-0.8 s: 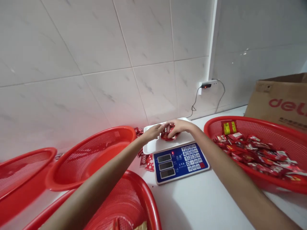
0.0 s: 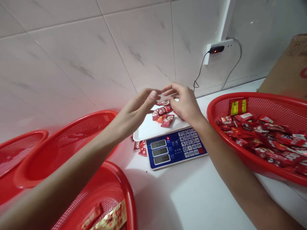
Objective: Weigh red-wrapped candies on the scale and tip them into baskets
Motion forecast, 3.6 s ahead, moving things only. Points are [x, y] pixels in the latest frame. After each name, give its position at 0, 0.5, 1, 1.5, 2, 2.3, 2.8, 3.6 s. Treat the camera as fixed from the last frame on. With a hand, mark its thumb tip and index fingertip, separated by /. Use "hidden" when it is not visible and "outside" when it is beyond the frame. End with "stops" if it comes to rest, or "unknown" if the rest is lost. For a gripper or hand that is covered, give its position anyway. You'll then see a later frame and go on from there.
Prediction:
small handful of red candies: hidden hidden hidden hidden [158, 99] [146, 89] [156, 106] hidden
right hand: [169, 97]/[161, 93] [195, 70]/[191, 20] unknown

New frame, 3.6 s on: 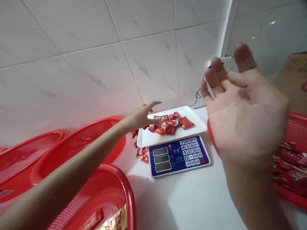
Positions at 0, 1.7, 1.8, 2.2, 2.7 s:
handful of red candy packets: hidden hidden [213, 113] [155, 102] [148, 97]
right hand: [230, 76]/[238, 50] [280, 68]/[298, 11] [272, 69]/[282, 20] [175, 103]/[178, 87] [174, 103]/[173, 91]

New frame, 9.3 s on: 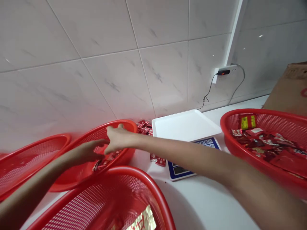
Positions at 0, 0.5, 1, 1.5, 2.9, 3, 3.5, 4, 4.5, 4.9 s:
batch of red and orange candies: hidden hidden hidden [282, 145] [274, 118] [247, 106] [175, 120] [180, 128] stops
left hand: [105, 153]/[111, 147] [175, 156]/[175, 149] [185, 197]/[189, 185] [162, 136]/[160, 139] unknown
right hand: [108, 157]/[108, 139] [293, 171]/[265, 135] [275, 166]/[248, 146] [280, 154]/[262, 145] [252, 123]/[251, 115] [224, 113]/[226, 104] [168, 120]/[170, 115] [182, 112]/[184, 102] [189, 125]/[197, 130] [210, 116]/[207, 120]

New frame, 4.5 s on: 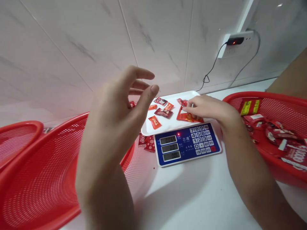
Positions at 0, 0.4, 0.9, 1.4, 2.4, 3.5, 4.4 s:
handful of red-wrapped candies: hidden hidden hidden [264, 97] [191, 78] [182, 91] [187, 92]
left hand: [156, 87]/[157, 81] [157, 91]/[158, 82] [151, 94]/[155, 89] [154, 94]/[155, 90] [156, 95]/[158, 91] [169, 99]/[165, 96] [167, 100]/[166, 96]
right hand: [183, 109]/[192, 115] [214, 96]/[208, 102] [249, 144]/[237, 130] [250, 103]/[248, 97] [181, 86]/[183, 79] [174, 97]/[172, 85] [175, 93]/[174, 76]

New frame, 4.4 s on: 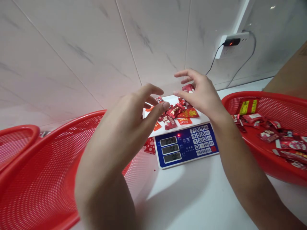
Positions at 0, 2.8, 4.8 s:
batch of red and orange candies: [173, 114] [170, 115] outside
left hand: [168, 101]/[166, 97] [158, 126]/[164, 103] [173, 144]/[176, 135]
right hand: [174, 94]/[174, 77] [178, 132]/[171, 98] unknown

